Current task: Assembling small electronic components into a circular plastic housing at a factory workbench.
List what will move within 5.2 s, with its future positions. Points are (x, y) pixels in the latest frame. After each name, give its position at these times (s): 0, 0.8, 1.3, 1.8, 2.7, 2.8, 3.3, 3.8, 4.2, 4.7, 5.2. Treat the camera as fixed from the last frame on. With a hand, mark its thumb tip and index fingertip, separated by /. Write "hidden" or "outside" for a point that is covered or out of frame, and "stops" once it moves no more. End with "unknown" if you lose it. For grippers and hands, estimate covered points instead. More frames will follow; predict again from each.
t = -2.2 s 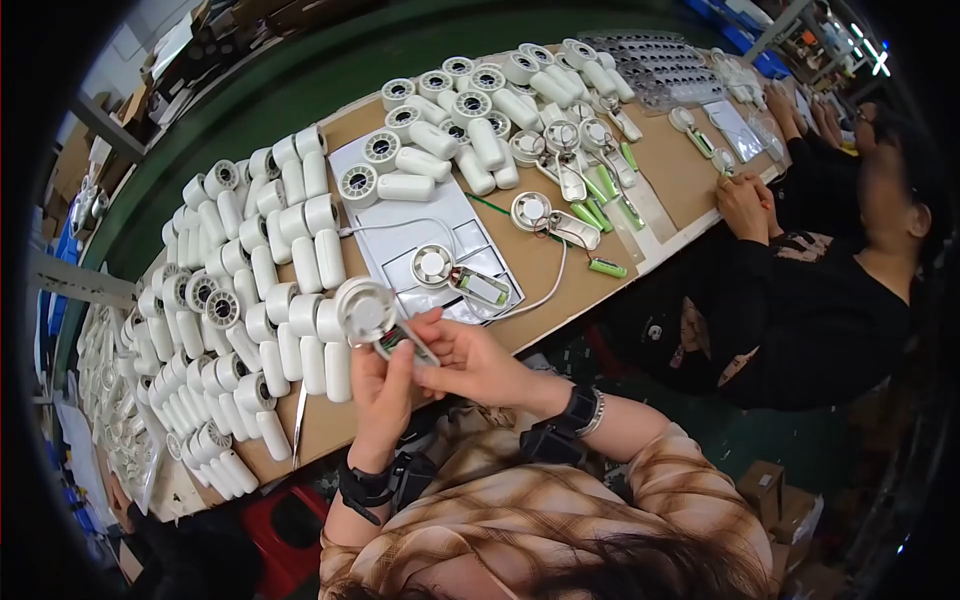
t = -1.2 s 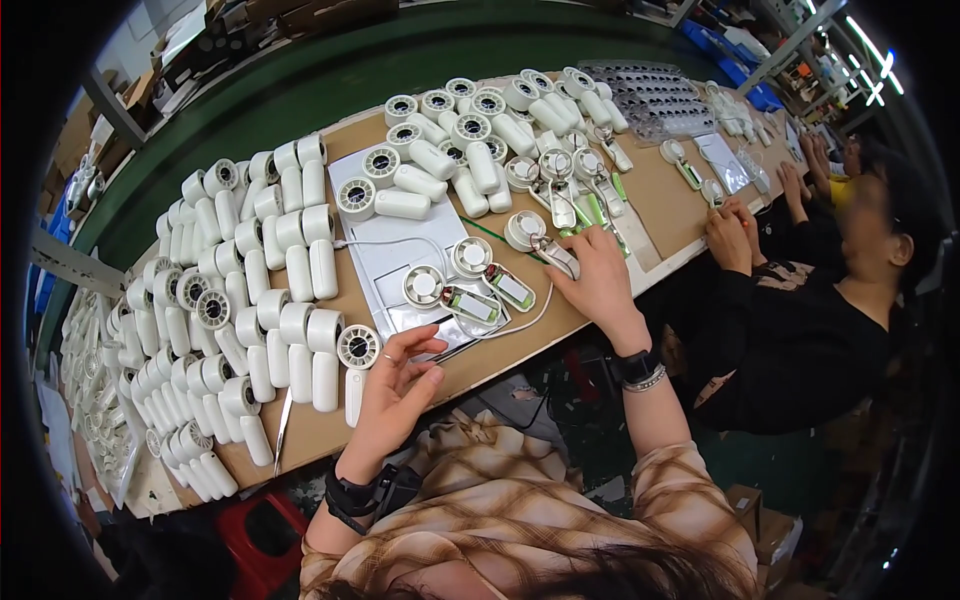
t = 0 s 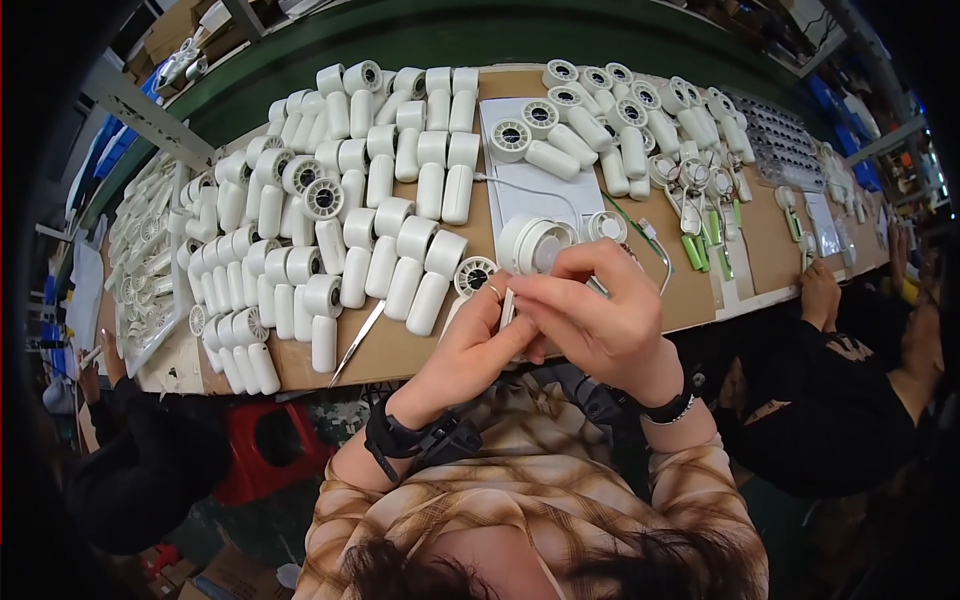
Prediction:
open white handheld fan with loose wiring: (525, 270) (520, 295) (523, 297) (522, 301) (513, 303) (522, 298) (529, 320) (517, 326) (524, 330) (533, 326) (539, 314)
green tweezers: (624, 214) (624, 214) (624, 214) (624, 214) (624, 214) (624, 214) (624, 214) (624, 214) (645, 224) (638, 221) (634, 221)
left hand: (532, 306)/(541, 302) (513, 315)/(539, 303) (505, 315)/(535, 300) (496, 301)/(542, 316) (498, 291)/(525, 294) (498, 296)/(524, 299) (512, 308)/(541, 325) (505, 319)/(524, 329) (514, 323)/(527, 313) (524, 319)/(532, 303) (527, 310)/(532, 298)
right hand: (533, 304)/(530, 278) (548, 328)/(544, 306) (540, 320)/(541, 292) (529, 329)/(533, 314) (533, 329)/(528, 307) (536, 331)/(529, 310) (645, 289)/(644, 269) (643, 256)/(643, 254) (664, 263)/(670, 260) (662, 254)/(671, 252) (660, 248)/(664, 244)

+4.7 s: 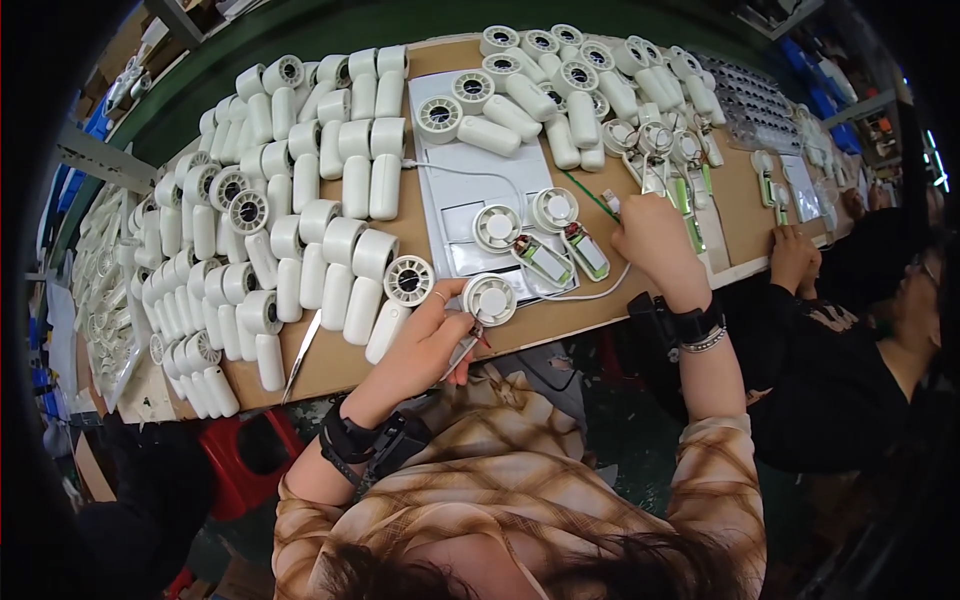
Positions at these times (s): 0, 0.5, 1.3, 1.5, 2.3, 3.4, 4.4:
open white handheld fan with loose wiring: (477, 322) (481, 310) (479, 311) (482, 310) (491, 299) (492, 310) (489, 309)
green tweezers: (591, 195) (586, 196) hidden hidden (546, 284) (577, 342) hidden
left hand: (468, 315)/(478, 294) (471, 305)/(478, 289) (473, 301)/(477, 294) (476, 301)/(482, 296) (478, 328)/(474, 272) (483, 330)/(489, 299) (483, 335)/(485, 299)
right hand: (624, 227)/(634, 225) (622, 221)/(626, 217) (619, 225)/(623, 215) (636, 229)/(637, 219) (552, 306)/(553, 289) (517, 339)/(526, 328) unknown

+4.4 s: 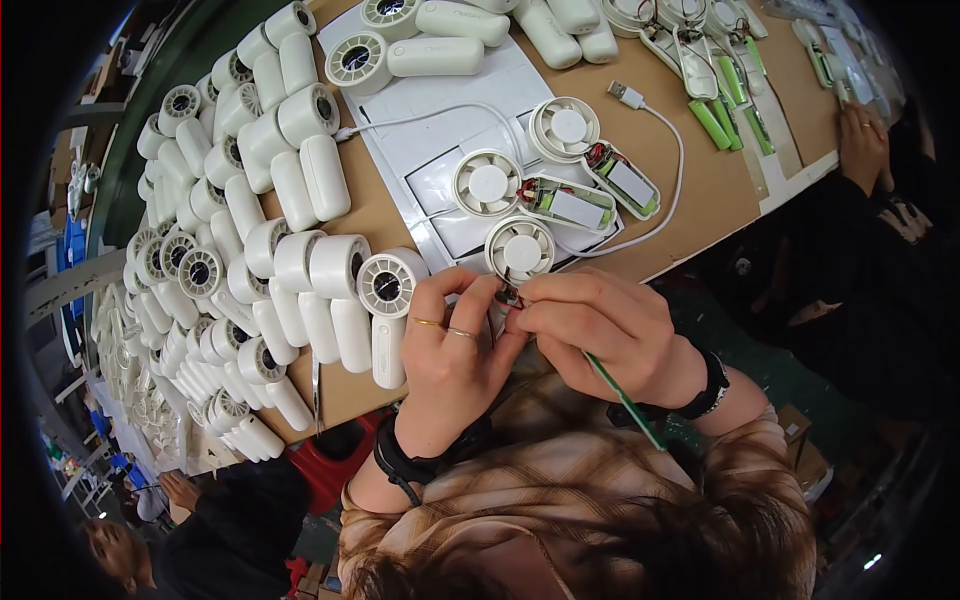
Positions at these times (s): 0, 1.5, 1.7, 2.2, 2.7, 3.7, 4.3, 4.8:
green tweezers: hidden (565, 280) (566, 262) (576, 266) (576, 253) (647, 326) (647, 328) (627, 339)
left hand: (509, 316)/(497, 278) (489, 312)/(501, 292) (486, 309)/(510, 291) (475, 319)/(502, 293) (484, 292)/(497, 277) (490, 314)/(510, 281) (500, 303)/(506, 285) (503, 303)/(505, 284)

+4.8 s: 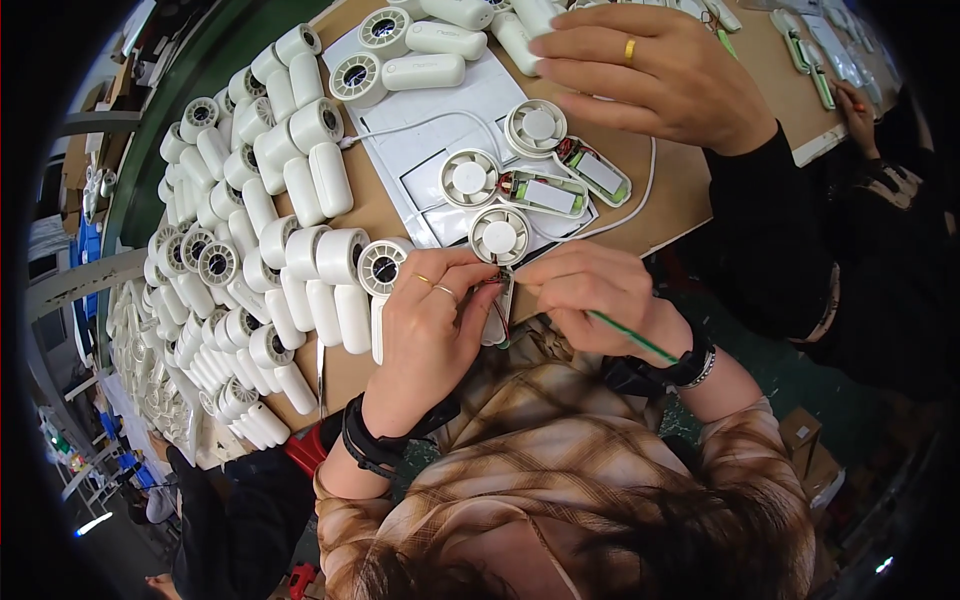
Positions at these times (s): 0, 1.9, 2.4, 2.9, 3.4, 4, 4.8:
green tweezers: (603, 318) (626, 294) (604, 302) (596, 313) (595, 303) stops
left hand: (490, 289)/(490, 270) (498, 274)/(486, 274) (501, 278)/(486, 273) (492, 300)/(510, 274) (483, 307)/(500, 268) (497, 288)/(499, 266) (509, 283)/(498, 264)
right hand: (544, 288)/(544, 296) (556, 280)/(563, 284) (546, 275)/(550, 283) (546, 275)/(543, 282) stops

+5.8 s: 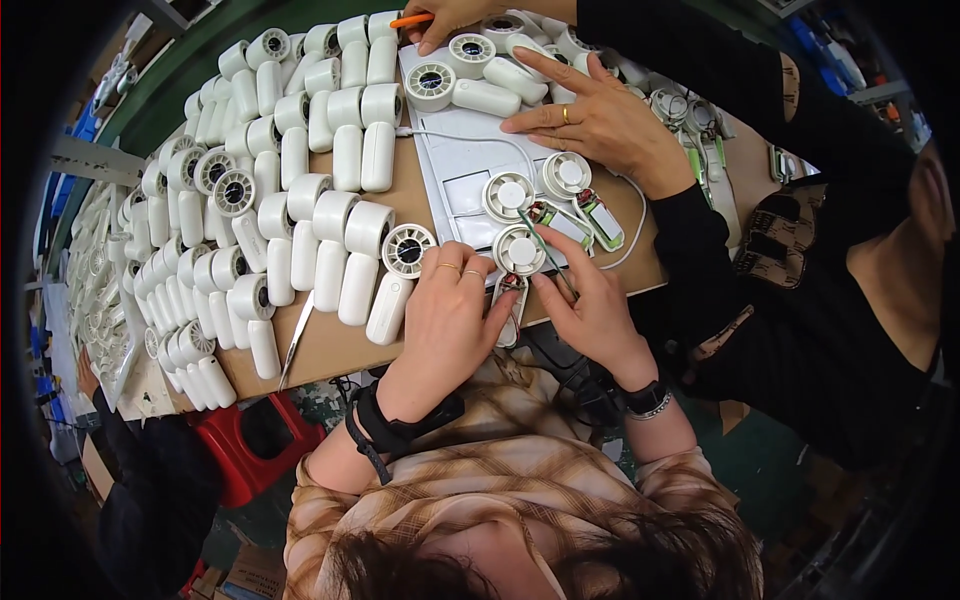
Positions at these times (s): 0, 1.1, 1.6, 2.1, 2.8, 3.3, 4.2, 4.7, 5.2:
open white handheld fan with loose wiring: (513, 280) (509, 304) (511, 308) (513, 305) (512, 299) (514, 301) (507, 294) stops
green cylindrical battery: hidden (534, 343) (559, 348) (527, 343) (520, 333) (529, 334) (523, 328) (518, 324) (519, 317)
green tweezers: (546, 252) hidden (596, 366) (539, 366) (527, 360) (545, 363) (522, 347) (516, 366) (529, 372)
left hand: (505, 294)/(491, 270) (488, 317)/(516, 288) (478, 319)/(511, 305) (501, 318)/(517, 300) (496, 322)/(514, 303) (496, 335)/(516, 301) (492, 323)/(518, 299) (495, 324)/(518, 294) (499, 312)/(517, 291)
right hand: (541, 277)/(539, 229) (518, 350)/(525, 323) (549, 362)/(557, 335) (522, 357)/(533, 333) (519, 352)/(529, 324) (536, 347)/(546, 329) (528, 342)/(529, 311) (517, 336)/(524, 309) (526, 331)/(532, 308)

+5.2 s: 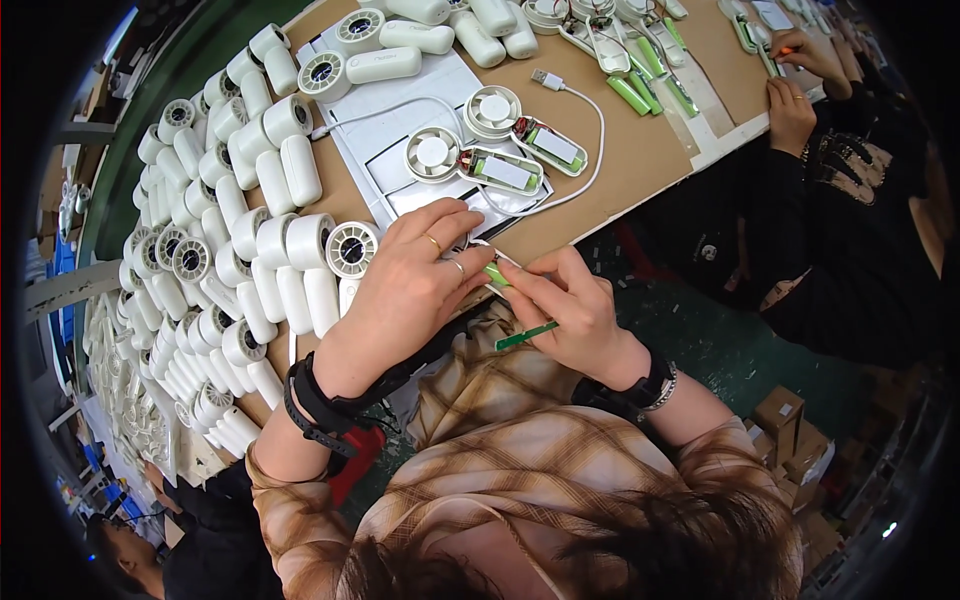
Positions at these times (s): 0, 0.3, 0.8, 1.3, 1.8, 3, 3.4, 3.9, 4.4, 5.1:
green cylindrical battery: (498, 277) (507, 278) (506, 283) (502, 285) (500, 285) (509, 263) (508, 260) (503, 258) (513, 255) (513, 258)
green tweezers: (526, 334) (556, 313) (531, 306) (548, 290) (553, 317) (570, 230) (569, 228) (567, 228) (570, 224) (558, 128)
left hand: (475, 279)/(485, 252) (475, 280)/(486, 253) (472, 283)/(489, 256) (472, 283)/(483, 256) (475, 285)/(488, 251) (478, 278)/(488, 247) (483, 273)/(489, 243) (480, 264)/(482, 240) (485, 257)/(489, 232) (488, 259)/(492, 240)
right hand: (512, 290)/(508, 265) (533, 301)/(531, 274) (531, 303)/(533, 285) (516, 303)/(527, 292) (513, 302)/(522, 286) (518, 273)/(521, 254) (517, 271)/(519, 252) (518, 268)/(526, 254) (519, 268)/(526, 249) (561, 132)/(559, 99)

